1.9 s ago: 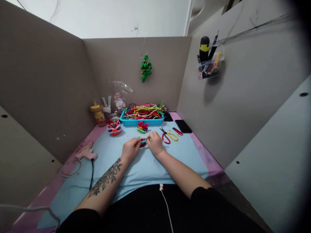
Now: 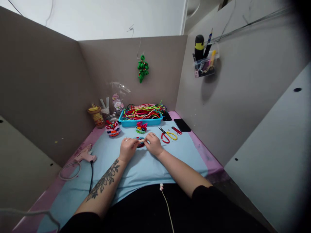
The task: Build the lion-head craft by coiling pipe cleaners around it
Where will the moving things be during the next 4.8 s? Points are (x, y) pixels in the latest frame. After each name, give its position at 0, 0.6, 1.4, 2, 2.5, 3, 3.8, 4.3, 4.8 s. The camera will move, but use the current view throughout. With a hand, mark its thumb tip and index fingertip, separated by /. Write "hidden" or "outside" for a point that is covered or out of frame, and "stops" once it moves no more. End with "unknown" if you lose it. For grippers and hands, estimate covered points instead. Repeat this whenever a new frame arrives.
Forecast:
left hand: (139, 142)/(138, 142) (139, 141)/(139, 141) (136, 140)/(135, 137) (135, 141)/(137, 139) (137, 141)/(137, 138) (137, 142)/(136, 140) (138, 142)/(136, 142) (139, 142)/(137, 142) (136, 140)/(131, 136)

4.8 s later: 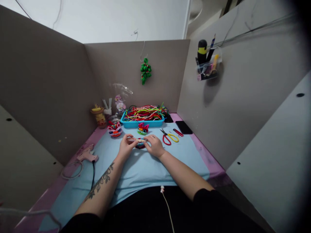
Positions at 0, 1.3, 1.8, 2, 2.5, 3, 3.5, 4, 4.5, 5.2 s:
left hand: (138, 141)/(133, 137) (139, 140)/(139, 141) (140, 141)/(140, 141) (139, 140)/(140, 141) (138, 139)/(138, 137) (137, 139)/(137, 142) (136, 139)/(136, 140) (136, 138)/(135, 138) (135, 140)/(132, 137) (139, 142)/(138, 140)

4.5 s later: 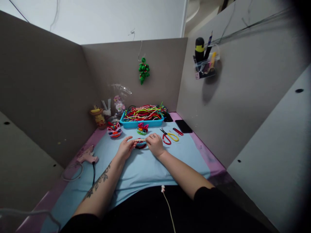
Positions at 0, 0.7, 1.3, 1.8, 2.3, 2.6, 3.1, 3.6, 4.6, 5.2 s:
left hand: (135, 141)/(132, 137) (139, 142)/(138, 140) (136, 142)/(136, 141) (137, 143)/(138, 144) (137, 144)/(139, 145) (138, 145)/(139, 147) (134, 142)/(135, 142) (134, 142)/(136, 142) (139, 144)/(139, 144) (140, 145)/(140, 143)

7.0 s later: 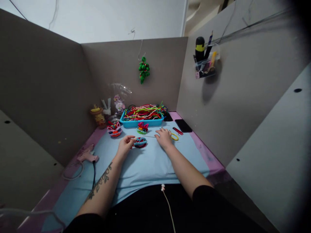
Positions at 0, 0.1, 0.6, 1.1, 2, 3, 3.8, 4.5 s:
white pipe cleaner: (135, 138) (137, 141) (141, 140) (141, 139) (141, 140) stops
left hand: (136, 139)/(135, 138) (137, 141)/(136, 141) (138, 143)/(137, 140) (136, 141)/(135, 140) (137, 140)/(137, 139) (141, 142)/(140, 141) stops
right hand: (155, 134)/(155, 133) (150, 138)/(148, 132) (146, 140)/(145, 139) (147, 139)/(146, 139) (145, 140)/(143, 140) stops

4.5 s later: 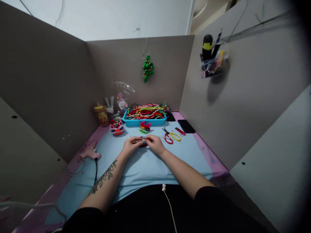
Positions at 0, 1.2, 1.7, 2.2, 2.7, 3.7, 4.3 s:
white pipe cleaner: (144, 140) (143, 139) (143, 138) (142, 140) (139, 146) stops
left hand: (143, 142)/(142, 140) (140, 140)/(139, 138) (138, 139)/(137, 137) (139, 140)/(138, 136) (133, 144)/(137, 141) (137, 142)/(136, 133) (141, 139)/(141, 135)
right hand: (145, 140)/(144, 140) (147, 139)/(146, 138) (149, 136)/(148, 136) (146, 141)/(145, 139) (145, 145)/(143, 145) (148, 135)/(151, 136) (149, 135)/(150, 136)

